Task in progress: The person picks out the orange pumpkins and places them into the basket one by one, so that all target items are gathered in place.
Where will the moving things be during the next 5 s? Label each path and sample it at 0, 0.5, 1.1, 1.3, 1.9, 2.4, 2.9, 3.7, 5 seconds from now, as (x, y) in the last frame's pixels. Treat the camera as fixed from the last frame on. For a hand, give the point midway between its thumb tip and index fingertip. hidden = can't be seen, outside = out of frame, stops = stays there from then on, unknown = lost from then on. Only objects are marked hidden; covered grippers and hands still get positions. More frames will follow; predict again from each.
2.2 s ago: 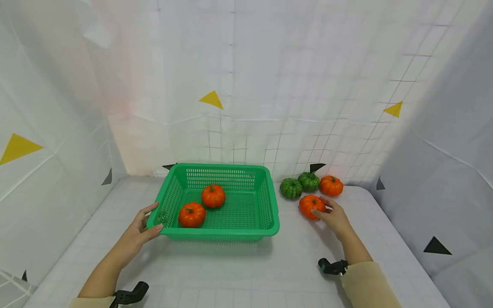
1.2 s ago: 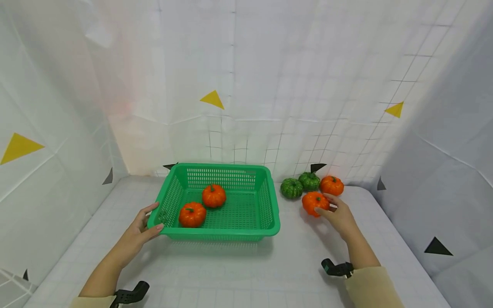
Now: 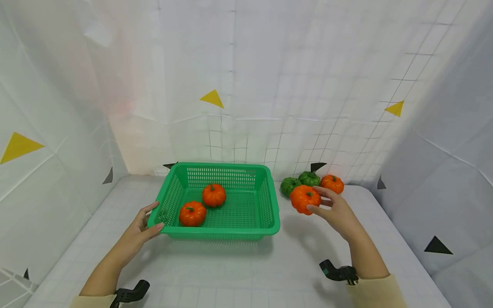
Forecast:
orange pumpkin: (305, 199) (292, 197) (272, 194) (264, 195) (247, 197) (238, 203) (233, 210) (232, 214) (231, 215)
right hand: (315, 196) (302, 194) (281, 191) (273, 191) (254, 192) (244, 198) (239, 205) (238, 210) (240, 206)

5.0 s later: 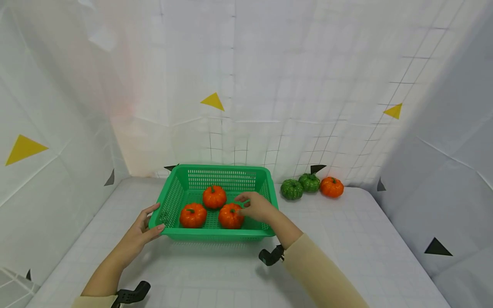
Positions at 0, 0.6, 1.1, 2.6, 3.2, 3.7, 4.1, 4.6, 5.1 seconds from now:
right hand: (240, 207) (250, 204) (264, 200) (315, 197) (333, 195) (341, 193) (342, 191) (345, 187) (343, 185)

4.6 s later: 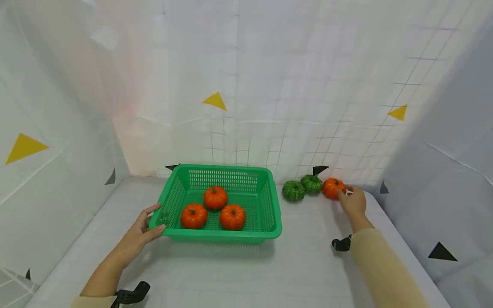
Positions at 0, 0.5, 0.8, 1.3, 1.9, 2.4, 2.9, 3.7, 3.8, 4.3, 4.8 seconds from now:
orange pumpkin: (334, 188) (334, 188) (334, 188) (334, 188) (334, 192) (338, 194) (336, 194) (322, 192) (320, 193) (310, 195) (294, 192)
right hand: (347, 189) (346, 187) (347, 188) (346, 188) (348, 192) (351, 194) (349, 194) (335, 193) (334, 193) (323, 194) (307, 190)

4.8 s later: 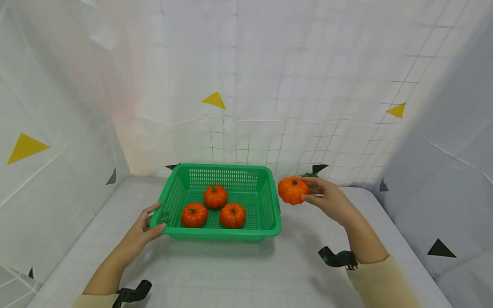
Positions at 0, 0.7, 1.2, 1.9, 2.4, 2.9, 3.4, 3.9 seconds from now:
orange pumpkin: (293, 190) (266, 184) (254, 183) (245, 184) (242, 191) (239, 193) stops
right hand: (307, 189) (279, 182) (265, 179) (254, 179) (249, 185) (246, 189) stops

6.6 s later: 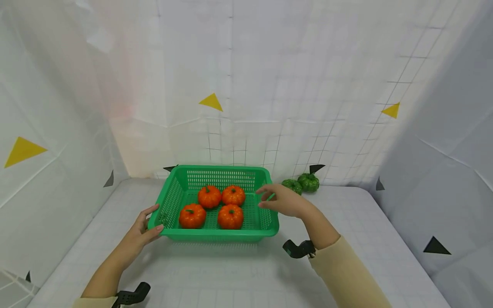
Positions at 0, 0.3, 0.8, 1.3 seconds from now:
right hand: (262, 200) (271, 202) (285, 206) (308, 209)

